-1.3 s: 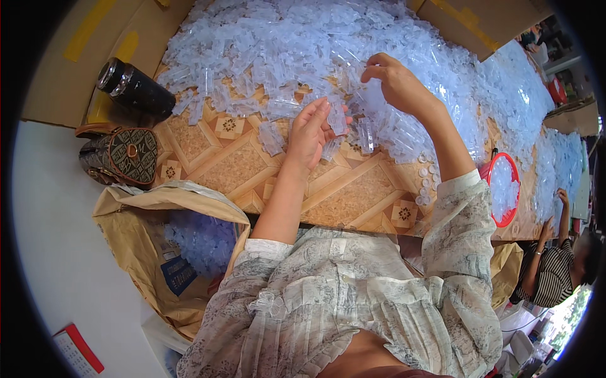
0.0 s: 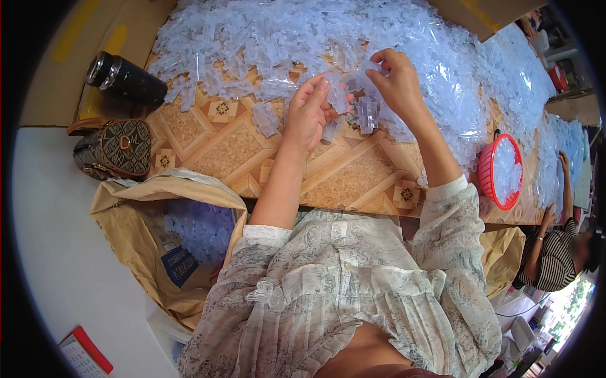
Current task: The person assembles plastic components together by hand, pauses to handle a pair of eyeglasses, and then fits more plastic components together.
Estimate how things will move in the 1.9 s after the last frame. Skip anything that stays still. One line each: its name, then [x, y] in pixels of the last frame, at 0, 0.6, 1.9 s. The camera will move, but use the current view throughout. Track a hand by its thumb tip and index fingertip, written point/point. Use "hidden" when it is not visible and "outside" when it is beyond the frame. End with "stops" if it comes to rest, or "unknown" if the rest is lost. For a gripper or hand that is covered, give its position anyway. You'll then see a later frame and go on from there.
bunch of clear plastic pieces: [337, 95] [342, 93] [352, 94]
small clear plastic piece: [365, 68] [357, 92] [361, 97]
left hand: [321, 82]/[331, 77] [323, 82]/[331, 69] [345, 96]/[344, 73]
right hand: [368, 74]/[374, 59] [351, 108]/[358, 78] [355, 117]/[365, 85]

